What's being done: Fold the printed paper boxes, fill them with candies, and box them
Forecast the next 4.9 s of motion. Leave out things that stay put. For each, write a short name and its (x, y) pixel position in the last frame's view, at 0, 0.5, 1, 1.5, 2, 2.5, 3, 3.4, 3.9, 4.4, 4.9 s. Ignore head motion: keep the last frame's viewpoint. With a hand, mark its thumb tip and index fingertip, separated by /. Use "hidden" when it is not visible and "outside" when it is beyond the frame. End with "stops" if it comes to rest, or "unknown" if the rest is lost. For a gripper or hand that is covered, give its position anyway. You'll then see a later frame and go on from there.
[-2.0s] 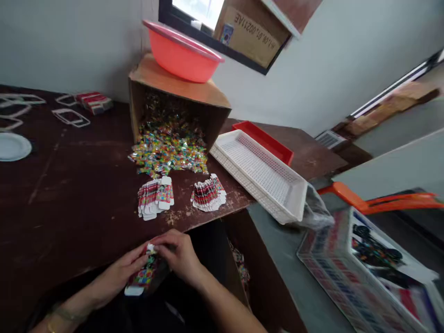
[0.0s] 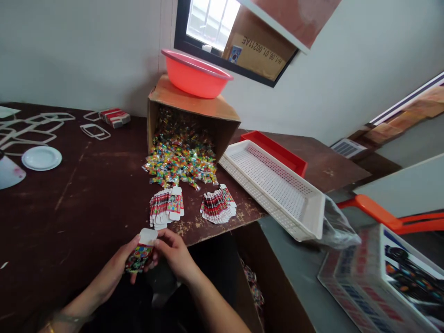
colorful printed paper box: (140, 254) (142, 258) (210, 246) hidden hidden hidden hidden hidden hidden hidden hidden
colorful printed paper box: (176, 203) (176, 203) (176, 203) (177, 199) (147, 255) (149, 257) (154, 312) (142, 319) (134, 306) (139, 234) (138, 254)
right hand: (155, 240)/(153, 236) (149, 248)/(143, 239) (221, 237)/(213, 233) (171, 214)/(170, 210) (150, 248)/(150, 238) (157, 249)/(156, 246) (162, 292)/(161, 280) (146, 295)/(138, 298) (166, 240)/(163, 236) (167, 215)/(165, 210) (152, 237)/(146, 232)

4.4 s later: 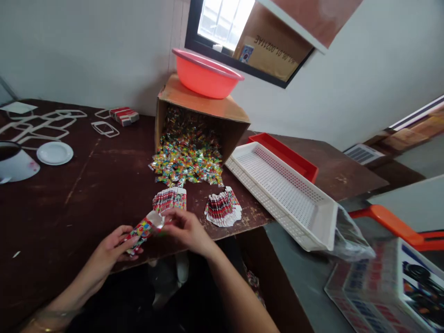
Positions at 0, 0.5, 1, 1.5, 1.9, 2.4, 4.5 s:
colorful printed paper box: (142, 232) (141, 253) (149, 254) (148, 261) (156, 258) hidden hidden
colorful printed paper box: (180, 201) (180, 201) (180, 201) (180, 201) (180, 201) (180, 201) (152, 249)
left hand: (140, 235)/(137, 231) (149, 243)/(155, 237) (151, 247)/(158, 243) (155, 256)/(163, 254) (164, 256)/(174, 250) (167, 234)/(171, 233) (160, 254)/(160, 256)
right hand: (171, 215)/(169, 209) (156, 237)/(149, 231) (148, 249)/(144, 244) (159, 245)/(154, 238) (164, 255)/(160, 241) (186, 227)/(185, 209) (158, 249)/(154, 255)

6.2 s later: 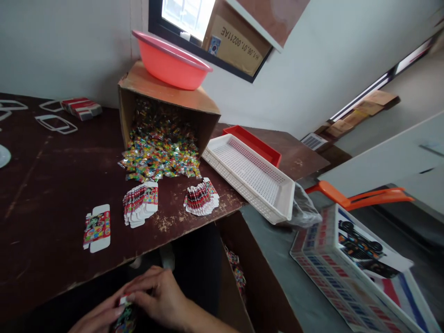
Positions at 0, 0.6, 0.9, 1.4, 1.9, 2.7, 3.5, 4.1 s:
colorful printed paper box: (126, 315) (118, 296) (119, 238) (131, 247) (128, 257) (122, 265) hidden hidden
colorful printed paper box: (97, 228) (97, 228) (97, 228) (97, 228) (97, 228) (97, 228) (111, 234) (88, 265)
small wrapped candy: hidden hidden (164, 191) (141, 229) hidden hidden hidden hidden
left hand: (120, 296)/(137, 280) (118, 296)/(126, 277) (114, 241)/(110, 233) (138, 249)/(139, 238) (131, 238)/(142, 245) (130, 244)/(141, 248) (104, 235)/(99, 237) (110, 258)/(123, 246)
right hand: (128, 301)/(121, 294) (167, 175)/(164, 167) (173, 185)/(169, 185) (145, 223)/(141, 222) (142, 239)/(145, 229) (131, 245)/(127, 241) (168, 248)/(165, 233) (80, 332)/(79, 299)

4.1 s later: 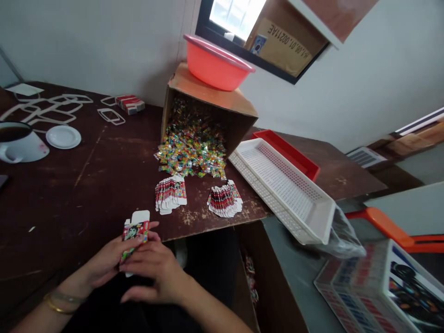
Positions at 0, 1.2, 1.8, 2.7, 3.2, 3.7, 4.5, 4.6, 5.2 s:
colorful printed paper box: (135, 237) (164, 273) (165, 246) (152, 294) (146, 294) (143, 248) (154, 241) (154, 242) (154, 246)
left hand: (148, 236)/(157, 229) (162, 302)/(176, 289) (172, 248)/(169, 250) (160, 272)/(169, 254) (150, 281)/(162, 253) (141, 256)/(146, 244) (151, 224)/(163, 233) (151, 224)/(163, 236) (156, 228)/(164, 236)
right hand: (125, 290)/(125, 262) (171, 265)/(168, 263) (175, 244)/(174, 242) (160, 271)/(155, 278) (154, 282)/(148, 274) (201, 178)/(197, 175) (165, 224)/(163, 221) (163, 229)/(158, 228) (161, 234)/(157, 228)

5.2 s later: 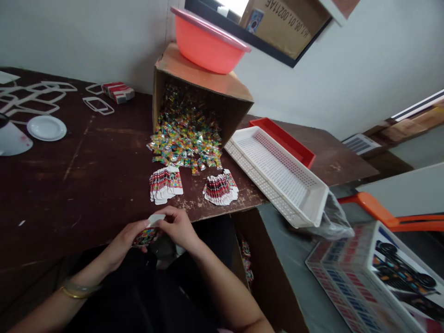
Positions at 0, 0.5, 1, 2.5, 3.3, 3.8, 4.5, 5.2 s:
colorful printed paper box: (146, 235) (143, 237) (162, 243) hidden hidden hidden hidden hidden
colorful printed paper box: (175, 180) (175, 180) (175, 180) (158, 239) (156, 272) (144, 291) (147, 282) (148, 277)
left hand: (150, 218)/(159, 225) (152, 231)/(159, 229) (160, 230)/(170, 227) (169, 251)/(170, 240) (159, 262)/(159, 243) unknown
right hand: (154, 223)/(150, 217) (152, 219)/(146, 216) (164, 229)/(158, 219) (155, 248)/(159, 239) (172, 250)/(171, 251) (154, 266)/(145, 258) (152, 263)/(148, 262) (158, 251)/(151, 255)

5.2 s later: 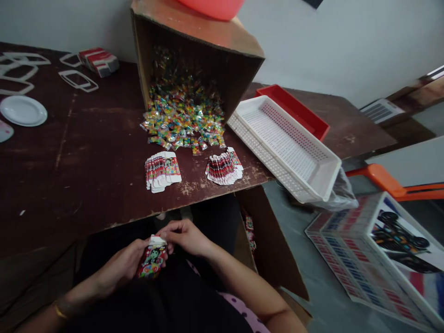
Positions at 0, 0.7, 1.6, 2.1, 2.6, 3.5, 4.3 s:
colorful printed paper box: (153, 258) (148, 262) (128, 269) (146, 205) (159, 218) (149, 226) (273, 242)
small wrapped candy: (196, 151) (196, 151) (197, 148) (174, 214) (165, 200) hidden hidden
left hand: (153, 238)/(167, 244) (144, 252)/(161, 232) (133, 261)/(146, 240) (145, 206)/(149, 188) (162, 225)/(170, 208) (155, 211)/(163, 214) (161, 202)/(170, 202)
right hand: (161, 233)/(155, 237) (159, 254)/(145, 249) (190, 158)/(190, 148) (182, 213)/(179, 208) (169, 194)/(168, 195) (157, 213)/(150, 207) (212, 195)/(208, 186)

